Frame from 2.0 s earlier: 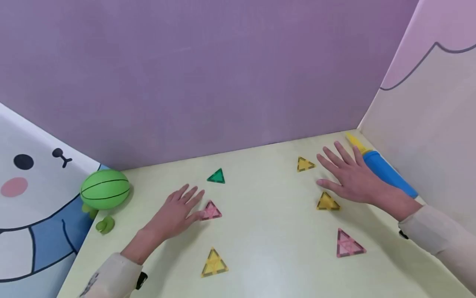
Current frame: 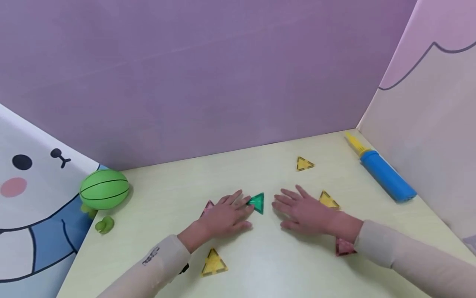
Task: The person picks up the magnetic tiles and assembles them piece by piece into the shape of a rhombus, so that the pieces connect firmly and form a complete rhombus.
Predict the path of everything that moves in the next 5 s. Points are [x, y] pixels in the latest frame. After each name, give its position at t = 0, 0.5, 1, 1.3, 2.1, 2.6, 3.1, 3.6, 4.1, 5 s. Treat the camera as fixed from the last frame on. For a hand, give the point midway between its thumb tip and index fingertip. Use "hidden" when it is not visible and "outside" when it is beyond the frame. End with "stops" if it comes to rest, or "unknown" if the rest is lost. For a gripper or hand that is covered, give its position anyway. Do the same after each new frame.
green triangular magnetic tile: [257, 203] [262, 211] [264, 214] [265, 216] [264, 218] stops
pink triangular magnetic tile: [208, 208] [208, 208] [208, 208] [208, 208] [208, 208] [220, 207] [247, 200] [254, 202] [259, 203] [260, 204]
right hand: [275, 214] [268, 219] [267, 223] [270, 225] [268, 229] [269, 230] [266, 231] stops

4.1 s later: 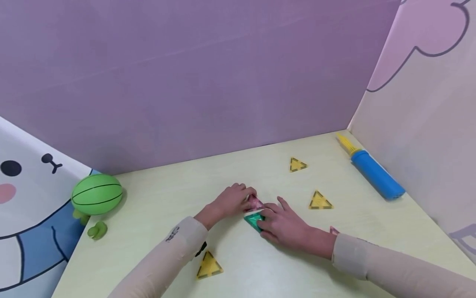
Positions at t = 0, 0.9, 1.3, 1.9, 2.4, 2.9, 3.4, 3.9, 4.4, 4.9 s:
left hand: [254, 201] [252, 199] [255, 199] [252, 195] [251, 194] [254, 203] [254, 205] [252, 209] [245, 207] [213, 241]
right hand: [259, 231] [259, 229] [259, 229] [259, 229] [259, 228] [259, 229] [259, 228] [259, 227] [263, 223] [262, 204]

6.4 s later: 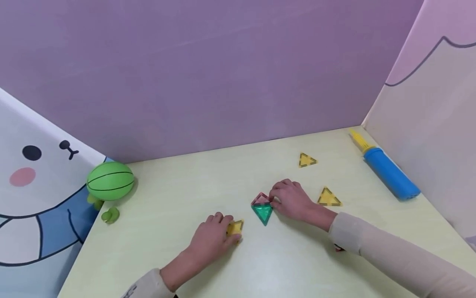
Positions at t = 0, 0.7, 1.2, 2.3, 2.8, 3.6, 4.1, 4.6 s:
yellow triangular magnetic tile: [234, 228] [239, 230] [243, 224] [249, 221] [249, 221] [253, 219] [256, 217] [259, 215]
left hand: [233, 229] [239, 231] [239, 225] [232, 221] [230, 221] [242, 210] [250, 203] [254, 202]

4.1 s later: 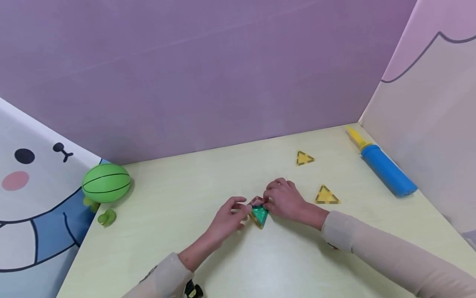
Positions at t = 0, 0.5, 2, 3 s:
green triangular magnetic tile: [260, 214] [260, 214] [243, 207] [241, 209]
pink triangular magnetic tile: [257, 202] [258, 204] [240, 200] [236, 202]
yellow triangular magnetic tile: [254, 217] [257, 215] [238, 209] [237, 211]
right hand: [264, 206] [264, 206] [268, 203] [280, 197]

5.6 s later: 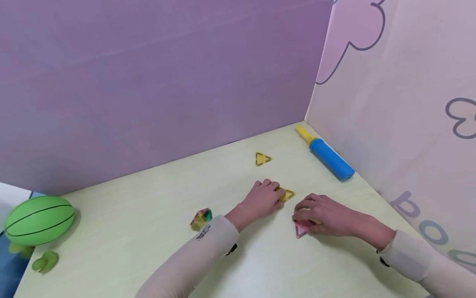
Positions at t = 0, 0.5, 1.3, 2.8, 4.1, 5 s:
yellow triangular magnetic tile: [284, 195] [274, 207] [275, 223] [280, 220] stops
pink triangular magnetic tile: [302, 227] [302, 225] [295, 207] [290, 202] [287, 207] [287, 207]
left hand: [283, 200] [273, 211] [277, 231] [278, 238] stops
right hand: [297, 226] [297, 226] [293, 209] [291, 201] [288, 203] [292, 209]

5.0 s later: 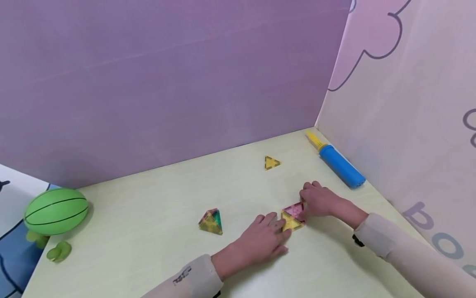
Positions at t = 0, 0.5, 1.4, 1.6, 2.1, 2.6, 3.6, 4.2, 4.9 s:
pink triangular magnetic tile: [295, 211] [295, 211] [295, 210] [294, 211] [294, 211] [293, 211] [294, 211] [294, 217] [285, 223]
left hand: [289, 242] [289, 241] [289, 242] [289, 242] [287, 239] [286, 237] [288, 238] [283, 232] [278, 233]
right hand: [300, 213] [298, 210] [298, 207] [294, 209] [292, 215] [293, 216] [293, 217] [294, 228] [278, 170]

